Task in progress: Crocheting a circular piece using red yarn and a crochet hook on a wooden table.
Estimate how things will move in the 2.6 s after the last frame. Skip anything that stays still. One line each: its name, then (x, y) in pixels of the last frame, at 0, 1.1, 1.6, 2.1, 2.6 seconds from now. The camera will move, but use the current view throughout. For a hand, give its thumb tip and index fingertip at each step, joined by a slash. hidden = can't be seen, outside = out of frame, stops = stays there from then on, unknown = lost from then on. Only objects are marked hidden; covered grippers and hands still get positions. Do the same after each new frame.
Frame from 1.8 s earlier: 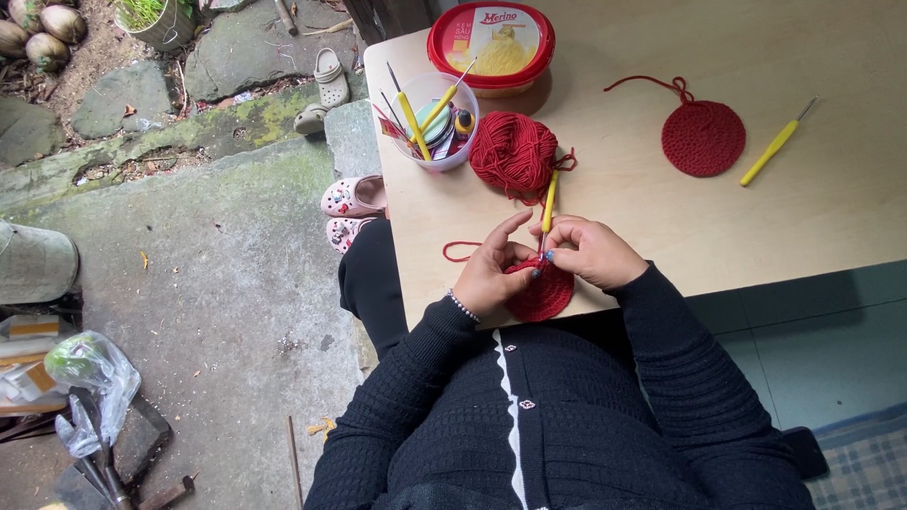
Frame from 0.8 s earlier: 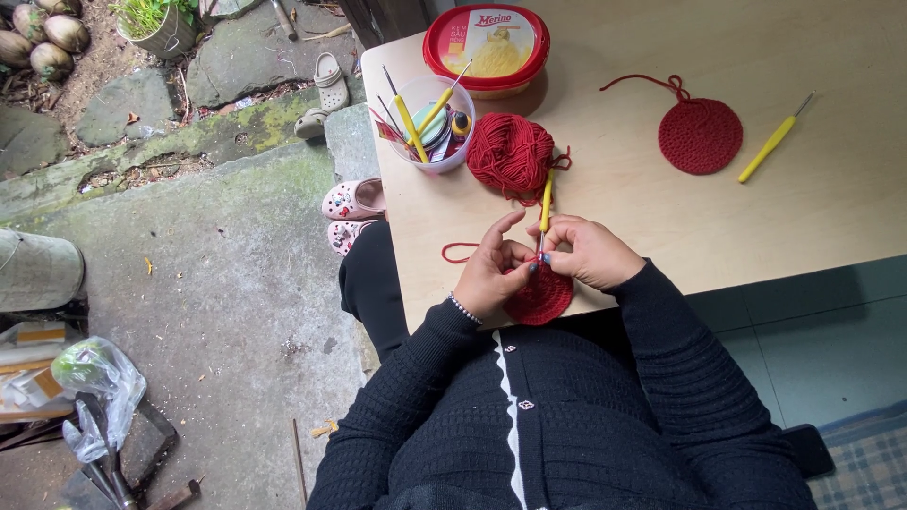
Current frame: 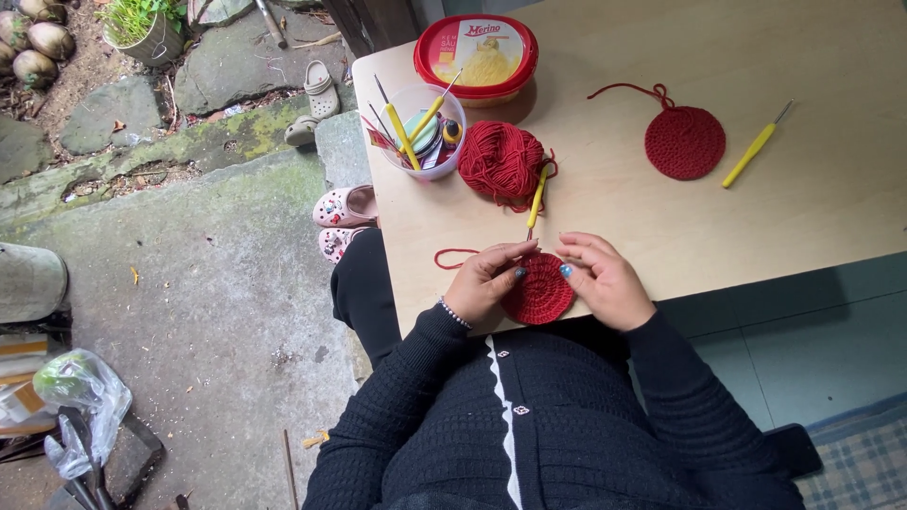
left hand: (529, 272)/(539, 244) (534, 286)/(529, 255) (542, 313)/(518, 238) (535, 299)/(515, 243) (518, 318)/(477, 219)
right hand: (565, 269)/(559, 251) (556, 305)/(590, 251) (551, 309)/(576, 256) (563, 323)/(570, 268) (558, 350)/(591, 277)

